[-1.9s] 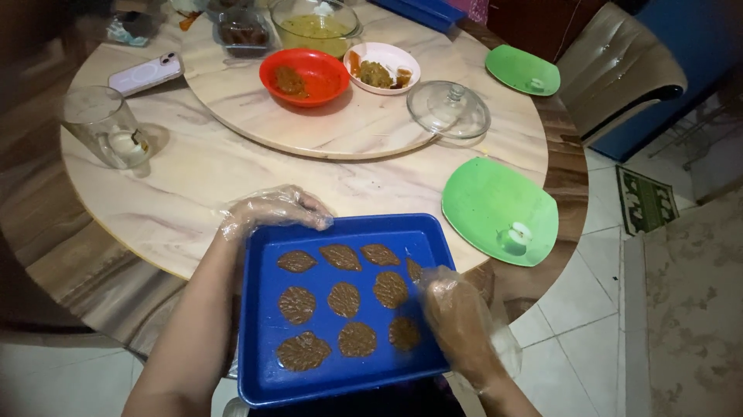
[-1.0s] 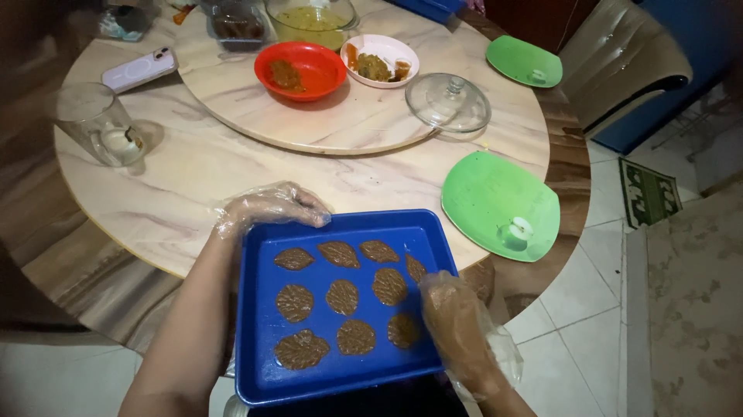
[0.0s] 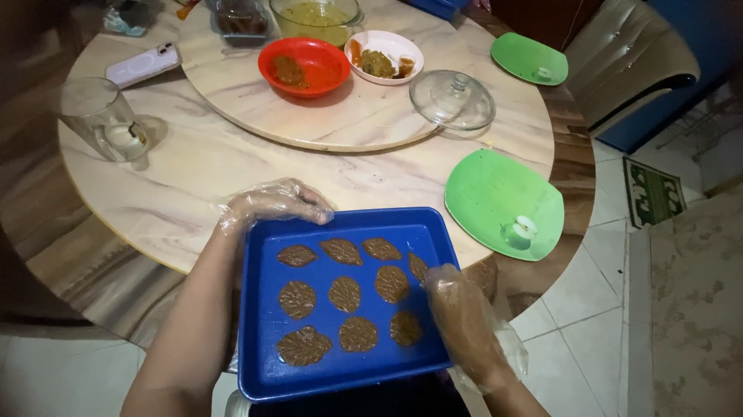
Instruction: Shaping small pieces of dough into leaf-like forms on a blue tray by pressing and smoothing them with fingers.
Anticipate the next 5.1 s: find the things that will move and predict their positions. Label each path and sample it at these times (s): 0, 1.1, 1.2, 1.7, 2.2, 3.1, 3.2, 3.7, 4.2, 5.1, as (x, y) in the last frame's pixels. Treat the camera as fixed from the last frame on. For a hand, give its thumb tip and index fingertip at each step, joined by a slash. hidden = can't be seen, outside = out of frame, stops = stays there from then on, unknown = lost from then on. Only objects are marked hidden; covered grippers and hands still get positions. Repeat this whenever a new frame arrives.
right hand: (438, 274)/(423, 288) (434, 290)/(419, 262) (436, 290)/(419, 264) (424, 271)/(404, 247) (408, 267)/(413, 272) (409, 257)/(410, 248) (411, 252)/(410, 248) (422, 265)/(417, 246) (428, 277)/(413, 254) (421, 283)/(414, 242)

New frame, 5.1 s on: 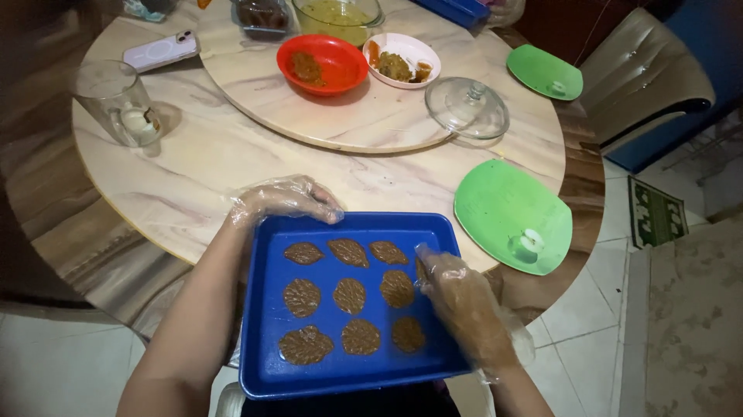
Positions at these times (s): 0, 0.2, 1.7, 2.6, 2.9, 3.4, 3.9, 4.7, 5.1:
right hand: (426, 288)/(422, 246) (423, 280)/(416, 247) (423, 286)/(423, 266) (388, 308)/(393, 266) (386, 299)/(395, 279) (383, 291)/(397, 281) (377, 283)/(394, 286) (377, 284)/(397, 290) (373, 278)/(392, 277)

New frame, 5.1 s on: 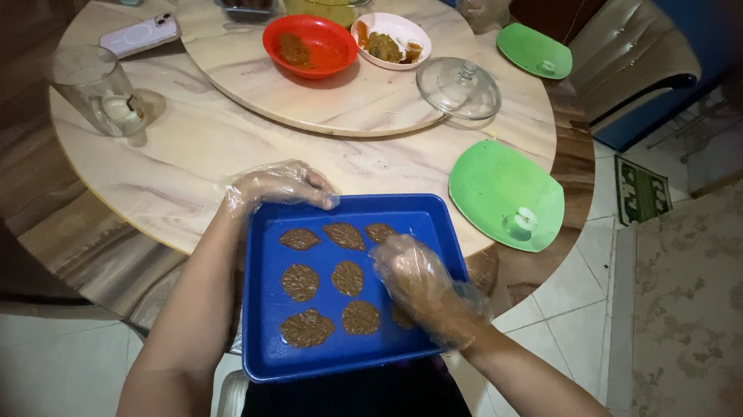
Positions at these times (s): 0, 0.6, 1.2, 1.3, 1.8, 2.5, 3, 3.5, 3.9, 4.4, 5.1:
right hand: (367, 263)/(385, 262) (368, 266)/(386, 265) (374, 281)/(391, 262) (380, 288)/(388, 258) (386, 287)/(392, 261) (399, 282)/(395, 267) (401, 284)/(397, 260) (400, 278)/(400, 267) (402, 278)/(401, 268) (410, 274)/(412, 279) (406, 273)/(413, 289)

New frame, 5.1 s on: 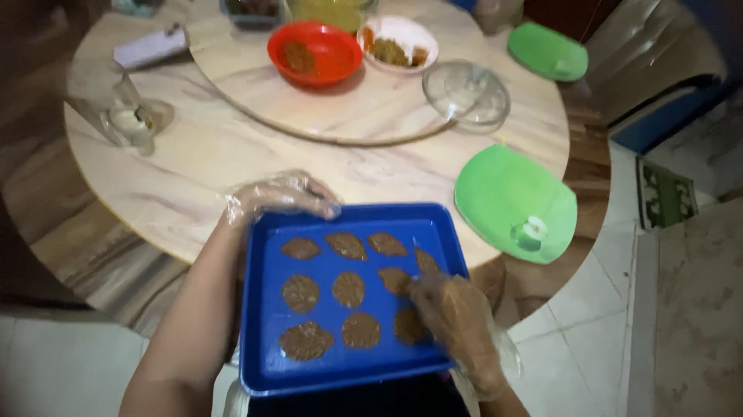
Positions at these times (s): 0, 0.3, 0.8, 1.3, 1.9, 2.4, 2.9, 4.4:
right hand: (413, 284)/(420, 300) (415, 281)/(421, 297) (415, 284)/(419, 298) (417, 281)/(420, 293) (401, 291)/(396, 260) (408, 290)/(400, 286) (385, 277)/(384, 269) (372, 269)/(392, 275)

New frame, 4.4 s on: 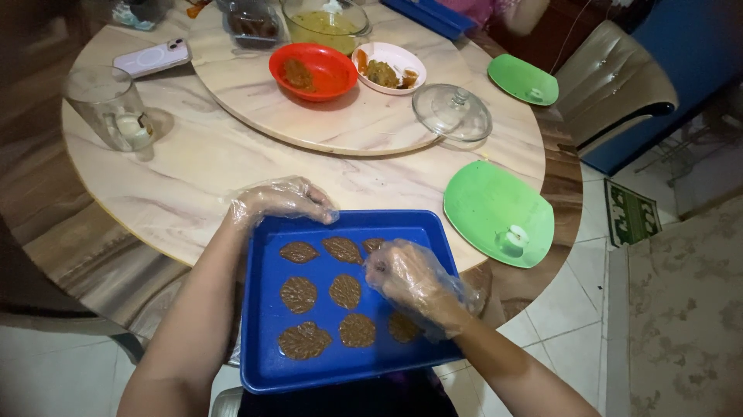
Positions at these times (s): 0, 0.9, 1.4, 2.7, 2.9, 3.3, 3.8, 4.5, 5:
oval brown dough leaf: hidden hidden (379, 277) (385, 288) (388, 296) stops
left hand: (336, 220)/(334, 219) (335, 222)/(335, 218) (330, 222)/(334, 220) (329, 225)/(334, 220) (327, 233)/(334, 227) (331, 234)/(335, 229) (337, 229)/(340, 227) (332, 234)/(338, 229) (339, 234)/(341, 227)
right hand: (365, 274)/(384, 279) (364, 274)/(369, 272) (378, 286)/(372, 267) (403, 288)/(397, 283) (400, 300)/(403, 296) (404, 304)/(409, 300) (410, 300)/(409, 300) (409, 308)/(404, 285) (412, 306)/(419, 302)

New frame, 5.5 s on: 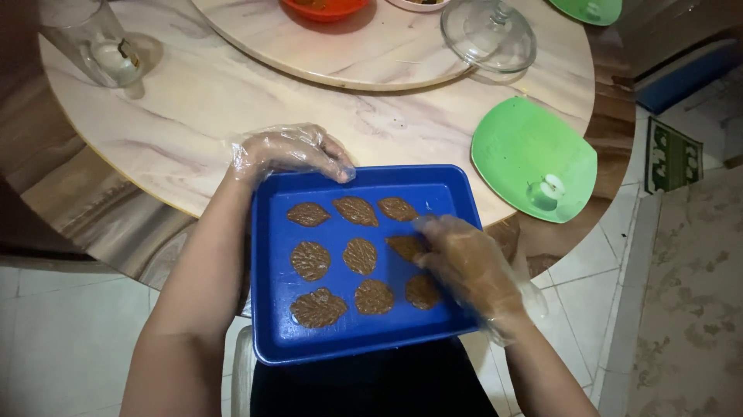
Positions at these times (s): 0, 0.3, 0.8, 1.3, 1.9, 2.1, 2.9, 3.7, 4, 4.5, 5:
right hand: (414, 262)/(419, 240) (408, 259)/(406, 239) (384, 245)/(390, 241) (375, 255)/(388, 249) (398, 256)/(397, 247) (395, 259)/(392, 244) (389, 254)/(409, 241) (413, 259)/(411, 231) (393, 249)/(389, 246) (397, 247)/(397, 252) (375, 259)/(378, 235)

